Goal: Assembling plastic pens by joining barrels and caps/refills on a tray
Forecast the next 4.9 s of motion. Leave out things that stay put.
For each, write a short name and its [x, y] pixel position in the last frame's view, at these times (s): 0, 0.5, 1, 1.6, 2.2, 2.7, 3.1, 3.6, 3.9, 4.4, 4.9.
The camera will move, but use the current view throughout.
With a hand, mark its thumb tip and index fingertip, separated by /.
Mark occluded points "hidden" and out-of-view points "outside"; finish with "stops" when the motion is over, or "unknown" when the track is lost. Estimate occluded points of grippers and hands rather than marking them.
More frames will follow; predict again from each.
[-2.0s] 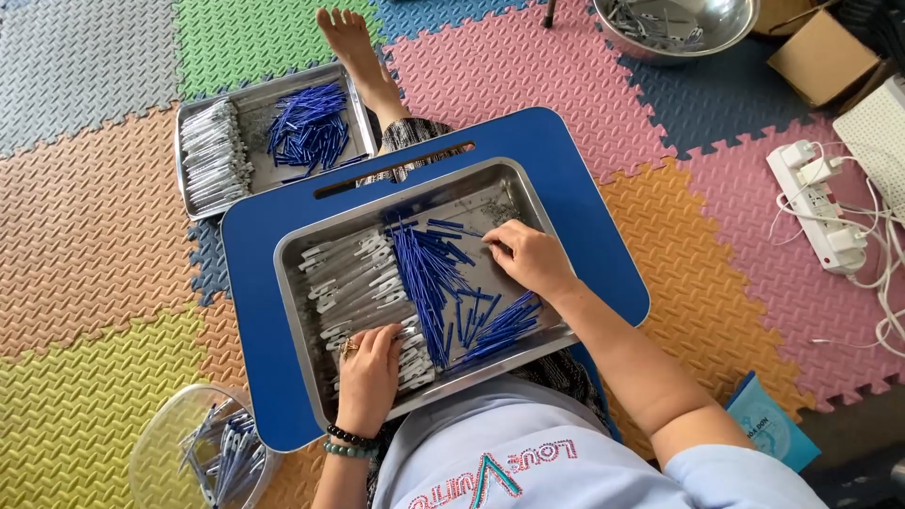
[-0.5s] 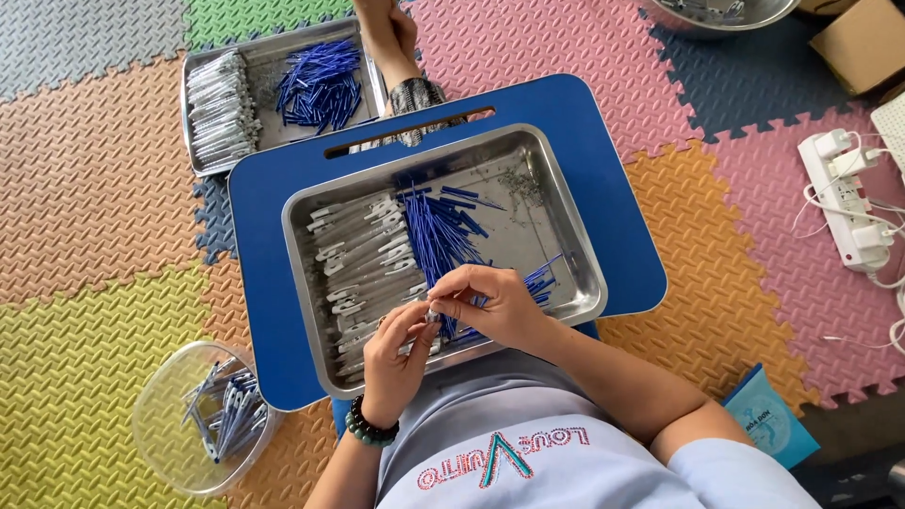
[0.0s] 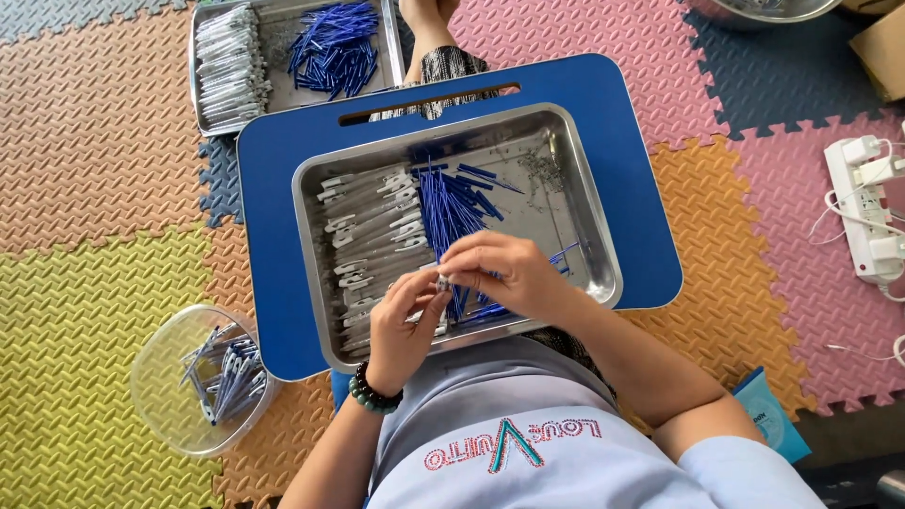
clear pen barrel with white clip: [443, 286] [420, 273] [423, 276] [445, 281] [444, 279] [442, 274] [444, 273] [449, 273] [450, 272] [438, 282] [444, 276]
thin blue pen refill: hidden hidden hidden [445, 235] [447, 238] [436, 241] [492, 186] [453, 224] [454, 247] hidden hidden
left hand: [446, 290]/[441, 267] [426, 286]/[402, 246] [426, 285]/[417, 253] [446, 283]/[416, 230] [443, 285]/[422, 231] [442, 283]/[420, 233] [448, 279]/[436, 235] [450, 281]/[446, 248] [451, 281]/[447, 251] [448, 296]/[437, 259] [451, 295]/[445, 264]
right hand: [451, 277]/[445, 271] [481, 221]/[483, 218] [475, 216]/[470, 206] [451, 243]/[445, 236] [453, 236]/[448, 235] [455, 248]/[448, 247] [481, 207]/[479, 169] [452, 244]/[443, 214] [462, 250]/[435, 220] [522, 180]/[512, 164] [539, 157]/[535, 148]

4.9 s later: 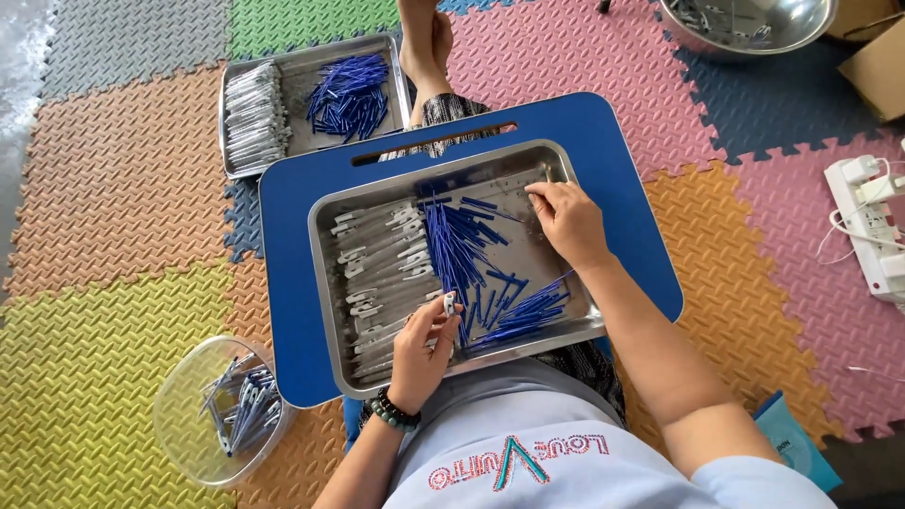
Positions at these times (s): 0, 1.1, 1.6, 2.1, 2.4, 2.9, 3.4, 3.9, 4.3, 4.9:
clear pen barrel with white clip: [450, 307] [454, 307] [453, 307] [453, 308] [468, 309] [467, 305] [467, 309] stops
short blue pen plunger: hidden hidden [496, 236] [496, 241] [496, 245] [501, 224] [485, 224] [463, 292] stops
left hand: [457, 325]/[451, 295] [459, 323]/[458, 298] [459, 324]/[458, 301] [457, 324]/[456, 298] [474, 324]/[473, 302] [473, 323]/[465, 290] [474, 328]/[464, 292] [468, 327]/[457, 294] [470, 329]/[460, 296] [472, 332]/[464, 300]
right hand: [534, 197]/[531, 188] [501, 230]/[504, 222] [503, 244]/[503, 232] [509, 245]/[507, 236] [508, 249]/[508, 238] [509, 241]/[503, 213] [493, 247]/[498, 235] [468, 309]/[462, 295] [470, 307]/[454, 265] [468, 308]/[455, 271]

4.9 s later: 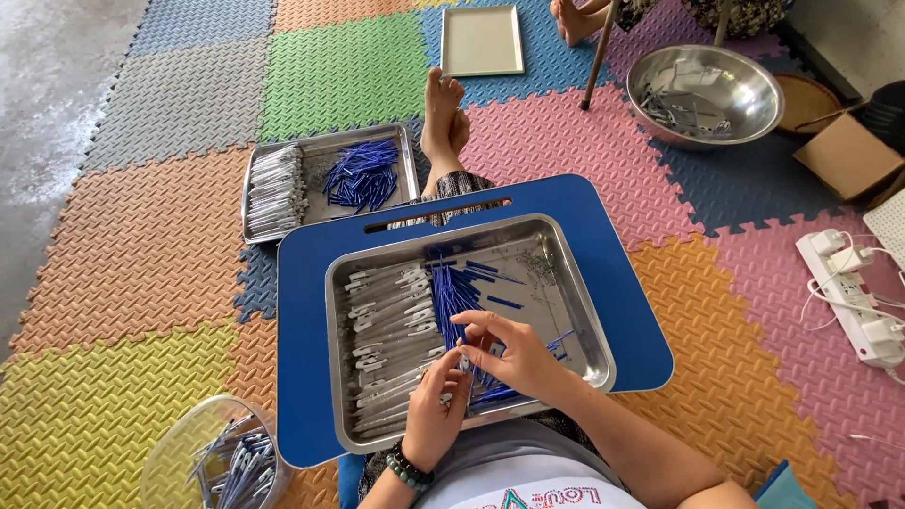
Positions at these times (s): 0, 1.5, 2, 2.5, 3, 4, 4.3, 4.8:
clear pen barrel with white clip: [465, 368] [467, 361] [460, 342] [460, 342] [460, 346] [449, 342] [434, 342] [451, 343]
short blue pen plunger: [464, 339] [478, 322] [474, 306] hidden hidden hidden hidden hidden
left hand: [468, 384]/[461, 351] [469, 382]/[470, 358] [455, 362]/[459, 343] [453, 365]/[458, 344] [453, 368]/[458, 349] [449, 366]/[453, 341] [435, 369]/[439, 343] [444, 371]/[450, 347]
right hand: [465, 357]/[453, 321] [474, 339]/[474, 313] [478, 291]/[478, 279] [474, 301]/[476, 309] [473, 311]/[473, 319] [502, 158]/[488, 129] [462, 187]/[465, 194] [471, 317]/[467, 312]

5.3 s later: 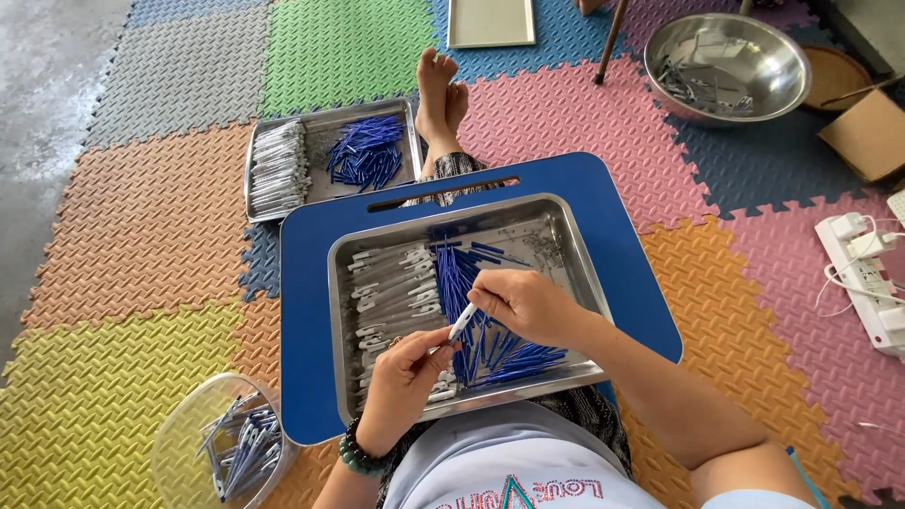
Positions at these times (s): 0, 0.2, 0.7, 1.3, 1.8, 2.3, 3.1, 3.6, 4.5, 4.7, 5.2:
left hand: [449, 355]/[455, 334] [448, 358]/[454, 335] [454, 362]/[464, 340] [451, 352]/[457, 333] [457, 358]/[460, 336] [458, 359]/[461, 336] [225, 425]/[201, 417] [373, 334]/[377, 324] [422, 311]/[424, 297] [420, 311]/[420, 301] [464, 338]/[458, 313]
right hand: [474, 298]/[486, 306] [475, 303]/[481, 307] [477, 302]/[492, 312] [478, 288]/[480, 299] [477, 285]/[493, 311] [473, 287]/[510, 316] [544, 252]/[539, 239] [538, 249]/[536, 246] [526, 268]/[520, 258] [527, 265]/[519, 253] [464, 307]/[457, 301]

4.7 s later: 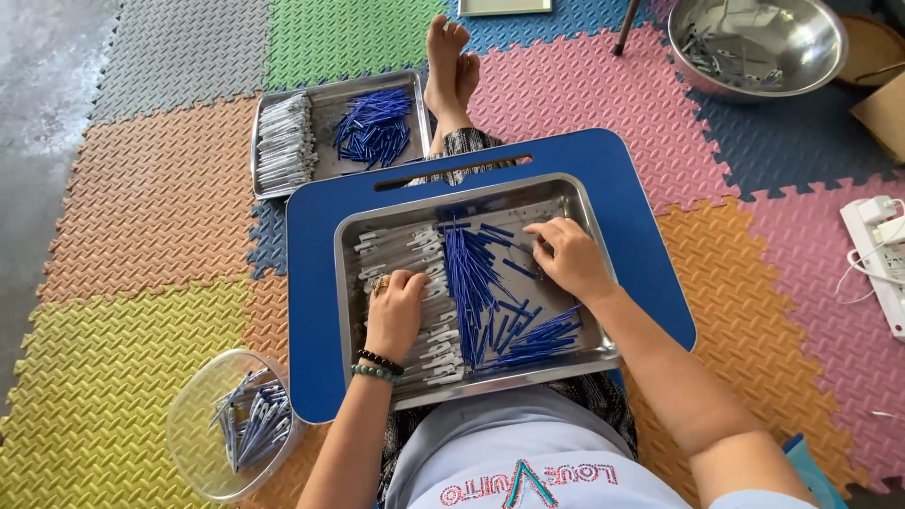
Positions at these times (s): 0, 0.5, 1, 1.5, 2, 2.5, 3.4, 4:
clear pen barrel with white clip: hidden [472, 307] [479, 322] [475, 325] [466, 327] [474, 331] [464, 317] [469, 318]
thin blue pen refill: hidden hidden hidden hidden hidden hidden [488, 236] [462, 280]
left hand: [426, 290]/[426, 280] [471, 317]/[465, 292] [477, 336]/[474, 308] [480, 340]/[472, 309] [477, 343]/[465, 306] [480, 347]/[474, 311] [467, 324]/[455, 283] [470, 329]/[461, 291]
right hand: [536, 243]/[528, 231] [471, 286]/[464, 279] [476, 316]/[475, 303] [481, 296]/[483, 243] [488, 266]/[486, 250] [503, 269]/[490, 250] [491, 254]/[500, 191] [468, 287]/[454, 260]

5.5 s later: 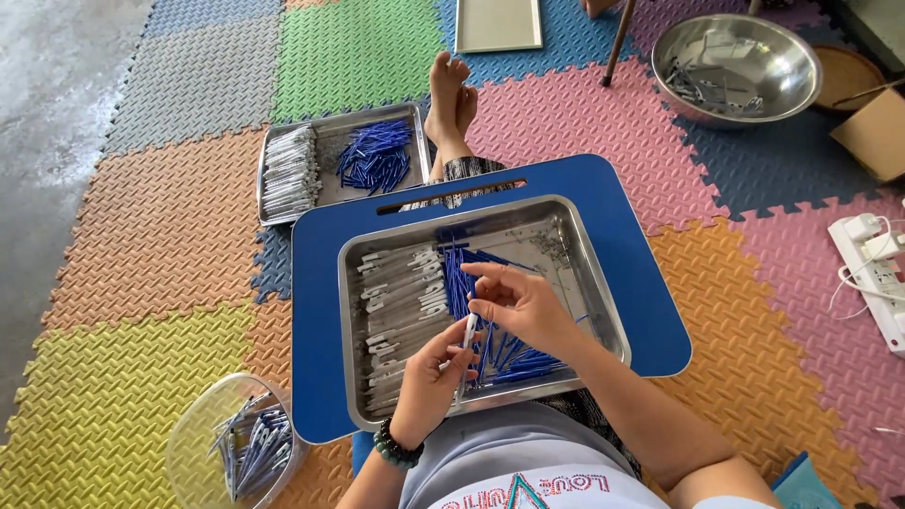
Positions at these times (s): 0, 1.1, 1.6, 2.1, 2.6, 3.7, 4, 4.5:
short blue pen plunger: [471, 300] [487, 288] [496, 290] hidden hidden hidden hidden hidden
left hand: [471, 357]/[471, 319] [466, 360]/[473, 337] [465, 362]/[475, 339] [468, 363]/[477, 340] [469, 367]/[481, 349] stops
right hand: [475, 312]/[465, 269] [489, 299]/[482, 270] [493, 299]/[492, 281] [495, 297]/[486, 295] [497, 308]/[489, 308] [499, 318]/[492, 315] [497, 316]/[501, 321] [493, 314]/[493, 315]

